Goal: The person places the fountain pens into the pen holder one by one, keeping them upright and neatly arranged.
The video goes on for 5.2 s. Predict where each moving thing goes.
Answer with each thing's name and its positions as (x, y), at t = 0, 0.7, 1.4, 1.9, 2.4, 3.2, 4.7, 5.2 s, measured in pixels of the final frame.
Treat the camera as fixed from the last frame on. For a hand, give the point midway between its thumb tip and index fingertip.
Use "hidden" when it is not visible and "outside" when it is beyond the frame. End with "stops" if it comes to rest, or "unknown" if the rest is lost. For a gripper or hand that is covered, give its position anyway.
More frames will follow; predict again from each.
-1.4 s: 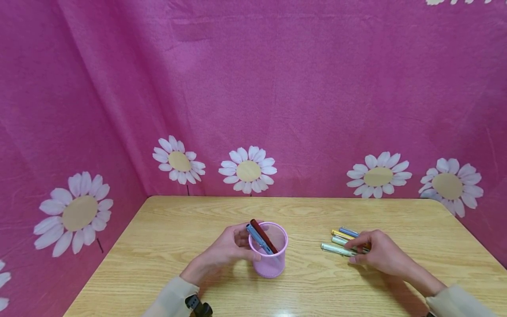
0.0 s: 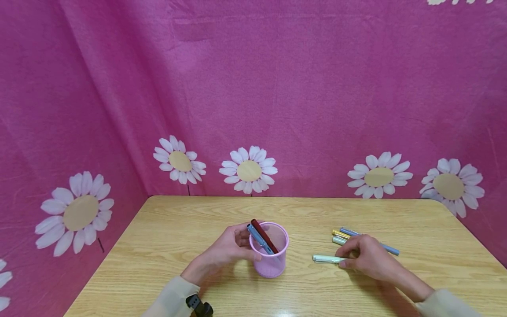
pale green fountain pen: (337, 260) (331, 261) (328, 261) (327, 262) (327, 260) (327, 256) (316, 234) (307, 228)
right hand: (336, 258) (329, 259) (324, 260) (322, 262) (322, 261) (323, 255) (313, 235) (304, 228)

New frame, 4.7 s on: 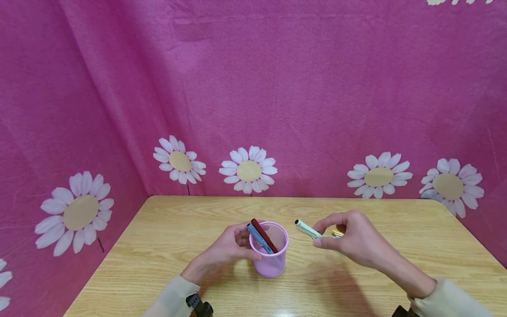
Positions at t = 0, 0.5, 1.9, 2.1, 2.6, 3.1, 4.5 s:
pale green fountain pen: (316, 234) (307, 228) (274, 221) (272, 222) (270, 227) (269, 231) (261, 245)
right hand: (313, 235) (303, 228) (272, 218) (270, 219) (270, 223) (269, 230) (267, 237)

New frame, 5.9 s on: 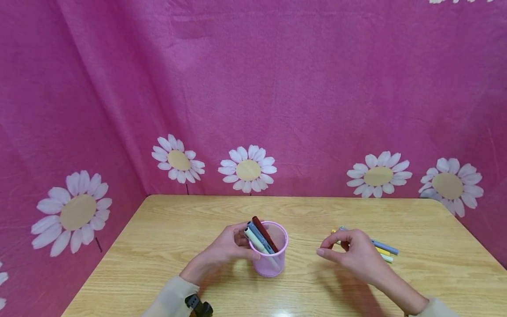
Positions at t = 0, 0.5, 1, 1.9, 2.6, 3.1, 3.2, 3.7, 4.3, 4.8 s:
pale green fountain pen: (387, 258) (387, 258) (387, 258) (356, 247) (353, 251) (352, 252) (351, 253) (345, 256) (337, 257) (338, 257)
right hand: (319, 247) (337, 255) (352, 253) (352, 244) (350, 248) (350, 249) (348, 250) (341, 252) (335, 254) (336, 255)

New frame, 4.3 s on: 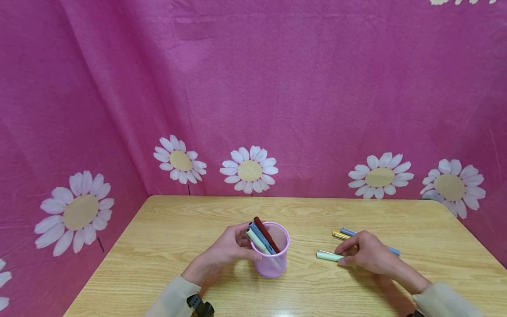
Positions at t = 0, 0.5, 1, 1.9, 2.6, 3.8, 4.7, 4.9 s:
pale green fountain pen: (339, 258) (340, 258) (337, 258) (336, 257) (335, 252) (334, 250) (325, 247) (323, 245)
right hand: (336, 255) (338, 256) (334, 256) (333, 255) (330, 252) (327, 247) (318, 243) (317, 241)

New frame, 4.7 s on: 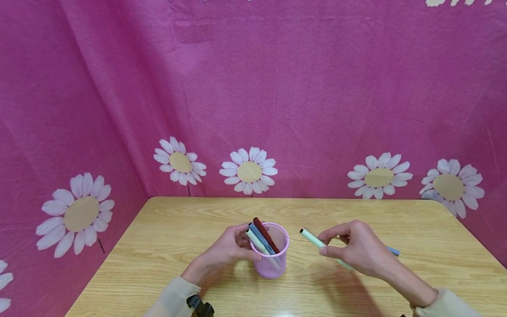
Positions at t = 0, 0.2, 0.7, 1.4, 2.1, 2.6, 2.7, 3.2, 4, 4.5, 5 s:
pale green fountain pen: (324, 247) (322, 245) (314, 242) (303, 233) (288, 223) (278, 217) (276, 217) (273, 223) (274, 229) (274, 232) (262, 249)
right hand: (318, 243) (316, 241) (309, 239) (299, 230) (286, 220) (277, 214) (276, 214) (272, 219) (274, 225) (274, 229) (278, 230)

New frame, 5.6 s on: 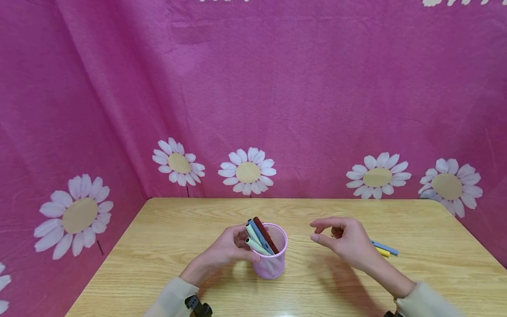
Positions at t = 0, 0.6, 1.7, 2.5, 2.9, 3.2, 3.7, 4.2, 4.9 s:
yellow fountain pen: (383, 253) (383, 253) (383, 253) (356, 244) (356, 248) (353, 252) (348, 254) (344, 256) (343, 257)
right hand: (311, 228) (338, 236) (353, 239) (353, 242) (352, 245) (349, 249) (344, 251) (339, 254) (337, 257)

